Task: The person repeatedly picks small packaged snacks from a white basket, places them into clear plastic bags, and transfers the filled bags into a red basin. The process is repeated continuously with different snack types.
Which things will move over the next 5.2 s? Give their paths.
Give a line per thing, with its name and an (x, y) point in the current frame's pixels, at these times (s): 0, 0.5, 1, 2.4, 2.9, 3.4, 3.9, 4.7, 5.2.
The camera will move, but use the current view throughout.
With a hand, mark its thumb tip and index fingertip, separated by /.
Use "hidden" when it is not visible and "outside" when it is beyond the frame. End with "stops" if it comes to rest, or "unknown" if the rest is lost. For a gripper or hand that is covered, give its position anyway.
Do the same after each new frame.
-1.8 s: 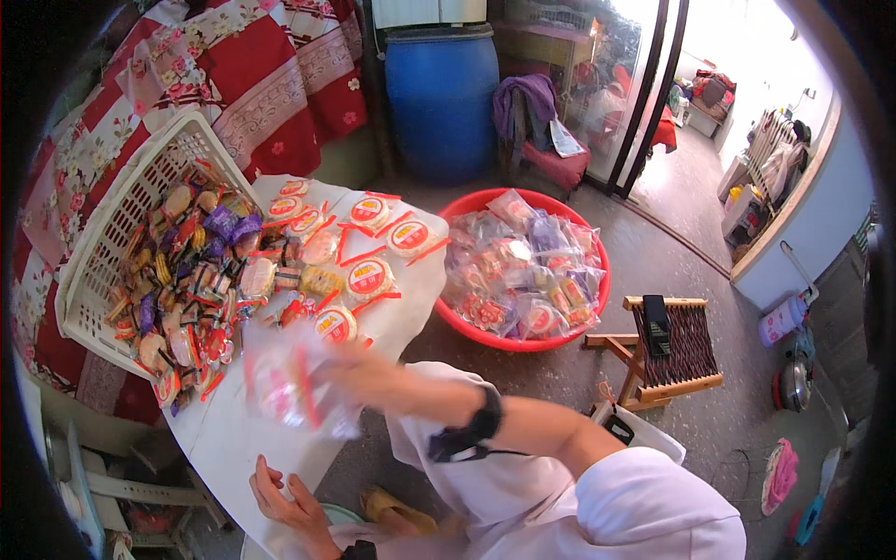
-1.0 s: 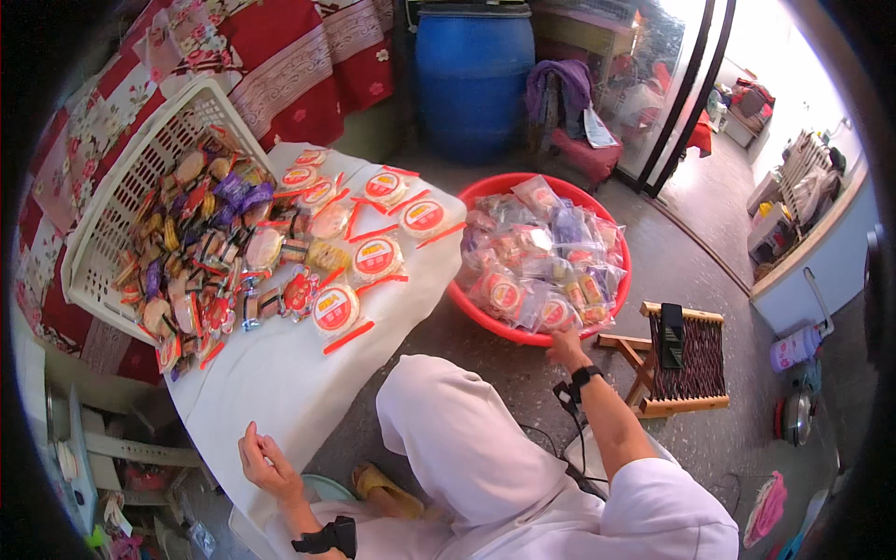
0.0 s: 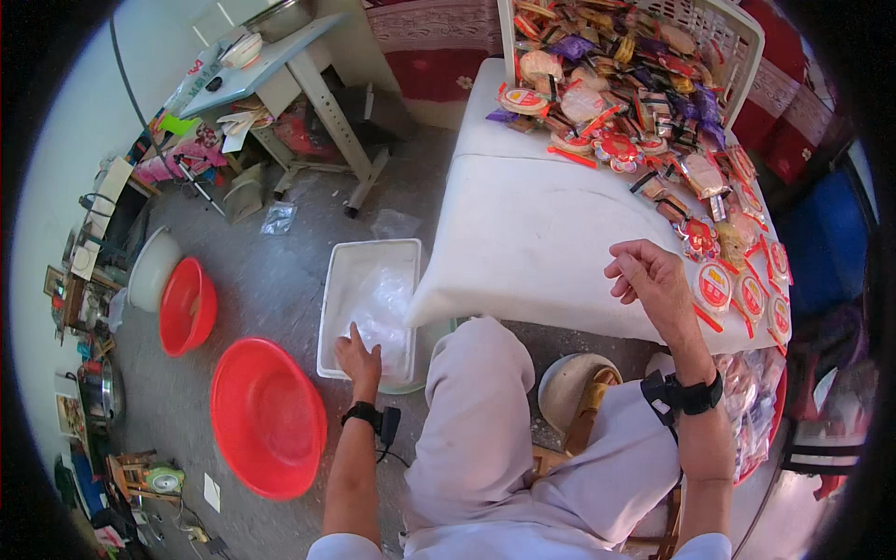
plain clear plastic bag: (375, 311) (336, 279) (457, 188) (591, 229) (579, 230) (562, 219) (562, 207) (544, 202) (545, 205)
small square wrapped biscuit: hidden hidden (673, 208) (673, 208) (673, 208) (673, 208) (673, 208) (672, 195) (595, 253)
left hand: (368, 348)/(356, 330) (313, 284)/(314, 295) (427, 207)/(440, 215) (599, 261)/(590, 264) (569, 262)/(567, 266) (548, 247)/(530, 259) (555, 276)/(573, 251) (549, 248)/(553, 236) (566, 257)/(572, 242)
right hand: (622, 253)/(609, 253) (605, 259)/(593, 260) (616, 280)/(571, 285) (618, 246)/(614, 256) (597, 249)/(591, 260) (588, 256)/(582, 268) (602, 227)/(605, 239) (661, 207)/(664, 203) (592, 261)/(596, 277)

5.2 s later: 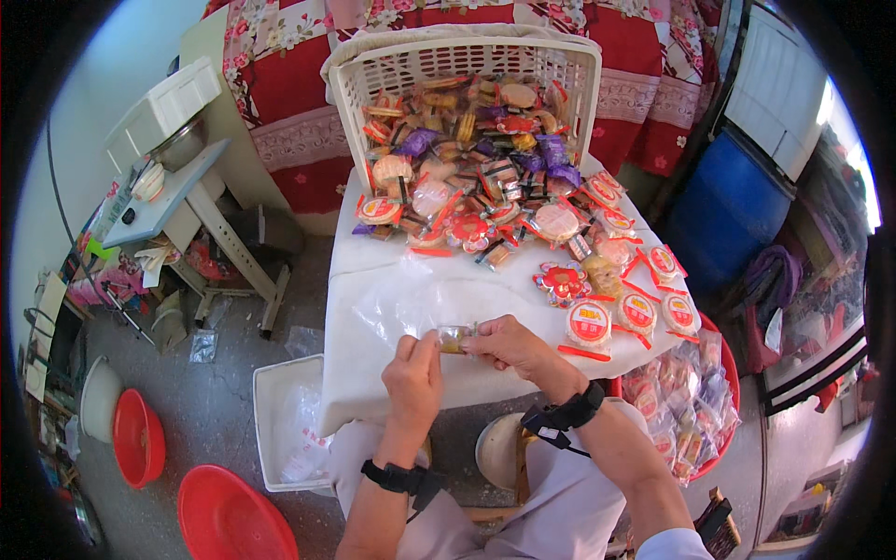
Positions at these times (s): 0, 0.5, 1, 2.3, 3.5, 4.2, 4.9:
plain clear plastic bag: (409, 305) (416, 308) (421, 303) (426, 300) (425, 313) (420, 314) (417, 312)
small square wrapped biscuit: (455, 337) (432, 304) (435, 301) (430, 286) (430, 292) (427, 292) (420, 291)
small square wrapped biscuit: (496, 255) (496, 255) (496, 255) (495, 253) (469, 341) (390, 315) (390, 318)
left hand: (434, 347)/(436, 333) (443, 355)/(441, 329) (450, 355)/(423, 314) (436, 359)/(430, 331) (454, 354)/(452, 343) (428, 355)/(426, 340) (441, 362)/(439, 346)
right hand: (461, 343)/(470, 354) (460, 335)/(455, 337) (486, 308)/(491, 300) (496, 260)/(500, 257) (480, 334)/(478, 335) (427, 337)/(422, 337) (500, 230)/(505, 235)

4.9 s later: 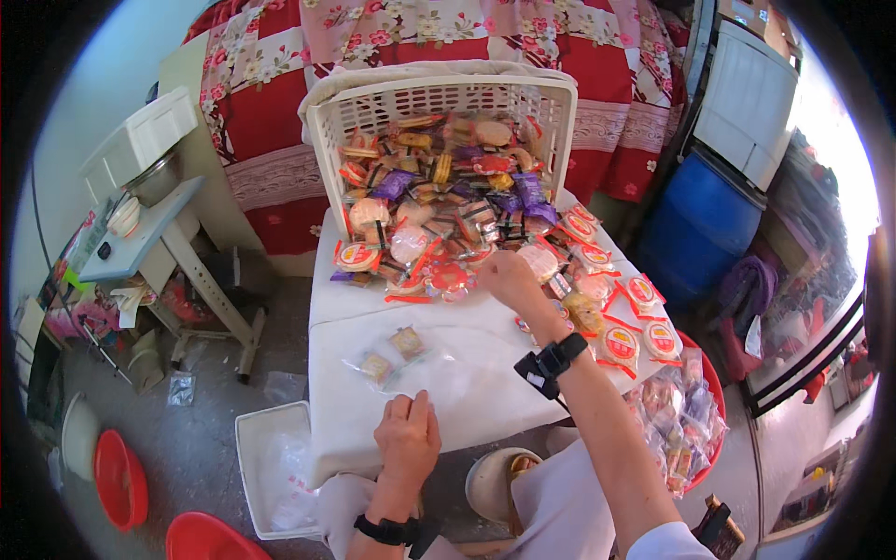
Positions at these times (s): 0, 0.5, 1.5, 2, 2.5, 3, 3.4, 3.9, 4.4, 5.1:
small square wrapped biscuit: (406, 342) (406, 341) (407, 343) (406, 341) (397, 339) (386, 335) stops
small square wrapped biscuit: hidden (533, 251) (459, 385) (444, 386) (433, 363) (420, 359) (427, 367) (427, 367) (422, 367) (418, 369)
small square wrapped biscuit: hidden hidden hidden hidden hidden hidden hidden (398, 281) (464, 400) (428, 400)
left hand: (429, 410)/(426, 394) (430, 411)/(426, 397) (426, 400)/(425, 394) (428, 401)/(427, 394) (430, 409)/(429, 393) (429, 422)/(431, 405) (432, 428)/(433, 419) (431, 427)/(430, 420) (420, 410)/(416, 411) (419, 413)/(420, 405)
right hand: (480, 273)/(485, 277) (530, 254)/(532, 253) (470, 371)/(467, 371) (459, 392)/(459, 396) (456, 398)/(444, 379) (454, 368)/(457, 379) (391, 279)/(395, 274) (398, 284)/(406, 281) (467, 398)/(465, 404) (428, 398)/(424, 400)

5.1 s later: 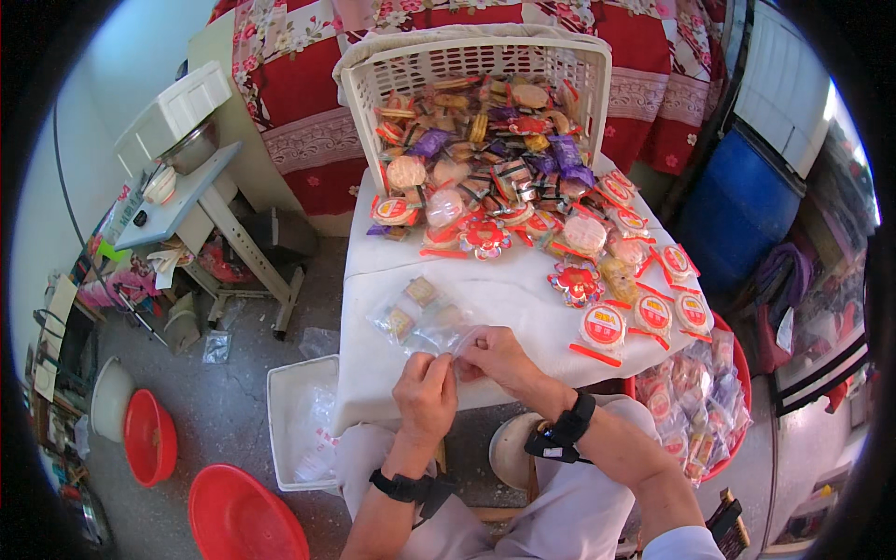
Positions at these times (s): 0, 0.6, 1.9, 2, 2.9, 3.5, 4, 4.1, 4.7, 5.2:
plain clear plastic bag: (423, 319) (424, 324) (684, 326) (709, 320) hidden hidden hidden hidden hidden hidden
small square wrapped biscuit: (456, 353) (422, 342) hidden hidden hidden hidden hidden hidden hidden hidden
clear plastic bag with red print: (321, 437) (321, 437) (321, 437) (321, 437) (321, 437) (321, 437) (314, 433) (301, 426) (374, 381) (454, 324)
left hand: (446, 364)/(447, 356) (452, 387)/(450, 372) (446, 388)/(442, 361) (446, 387)/(442, 361) (381, 362)/(379, 349) (321, 453)/(307, 451) (313, 448)/(312, 450) (301, 443)/(301, 446) (359, 383)/(361, 367) (483, 373)/(473, 358)
right hand: (456, 351)/(453, 353) (476, 341)/(475, 348) (710, 338)/(698, 324) (739, 336)/(730, 322) (696, 291)/(662, 279) (470, 355)/(469, 346) (467, 354)/(466, 346) (464, 354)/(464, 347) (436, 376)/(432, 374) (475, 328)/(473, 351)

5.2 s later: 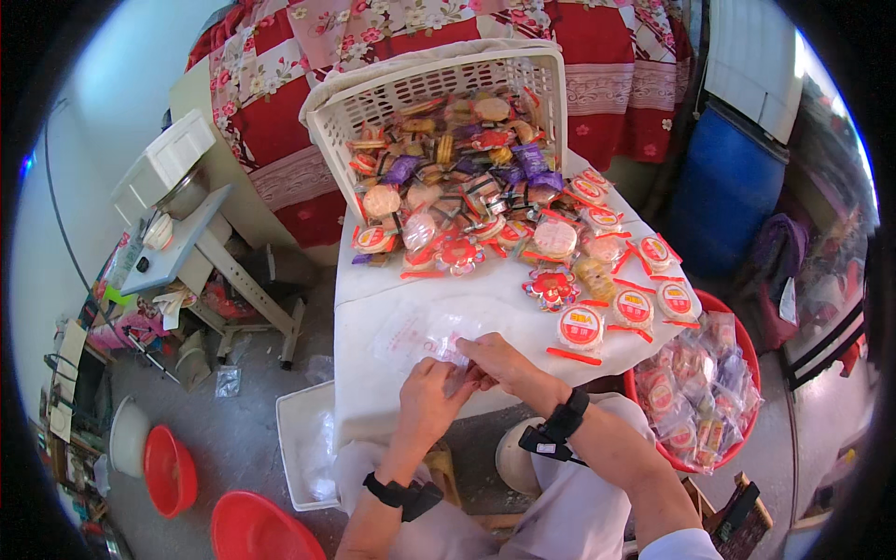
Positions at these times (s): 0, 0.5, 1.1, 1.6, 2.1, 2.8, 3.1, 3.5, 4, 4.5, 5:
round rice cracker in red-edged wrapper: (580, 328) (580, 328) (580, 328) (580, 328) (580, 328) (580, 328) (559, 334) (488, 349) (457, 391) (453, 354) (410, 336)
left hand: (466, 383)/(455, 371) (445, 375)/(443, 373) (450, 373)/(450, 371) (424, 362)/(426, 367) (440, 376)/(438, 376) (432, 383)/(433, 371) (434, 380)/(432, 370) (437, 377)/(428, 376) (435, 373)/(436, 357) (427, 373)/(430, 353) (427, 372)/(431, 352)
right hand: (456, 341)/(458, 364) (450, 351)/(454, 365) (447, 345)/(456, 359) (446, 351)/(457, 368) (469, 325)/(480, 329) (576, 310)/(597, 294) (556, 331)/(579, 282) (500, 345)/(507, 355) (468, 383)/(478, 394) (482, 341)/(481, 339) (475, 353)/(465, 350)

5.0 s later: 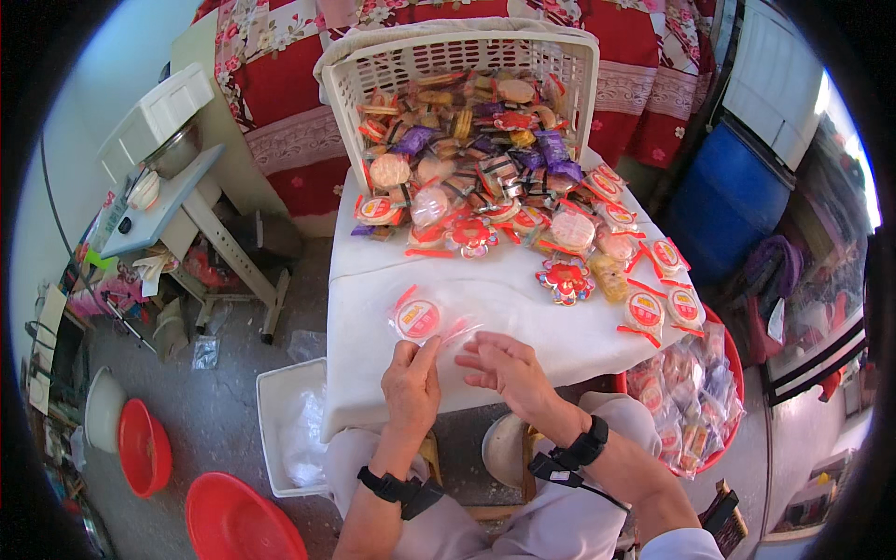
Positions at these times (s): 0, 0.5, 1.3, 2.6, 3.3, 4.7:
clear plastic bag with red print: (427, 319) (419, 318) (427, 314) (406, 316) (416, 323) (724, 281)
round rice cracker in red-edged wrapper: (417, 319) (413, 308) (415, 306) (398, 304) (395, 307) (726, 255)
round rice cracker in red-edged wrapper: (645, 311) (645, 311) (635, 304) (463, 341) (422, 332) (728, 290)
left hand: (431, 359)/(437, 338) (439, 364)/(446, 343) (445, 361)/(451, 347) (438, 359)/(437, 347) (460, 382)/(452, 361) (466, 372)/(448, 337)
right hand: (485, 342)/(471, 337) (473, 309)/(435, 331) (632, 317)/(667, 295) (486, 328)/(484, 340) (497, 315)/(501, 317) (727, 317)/(714, 312)

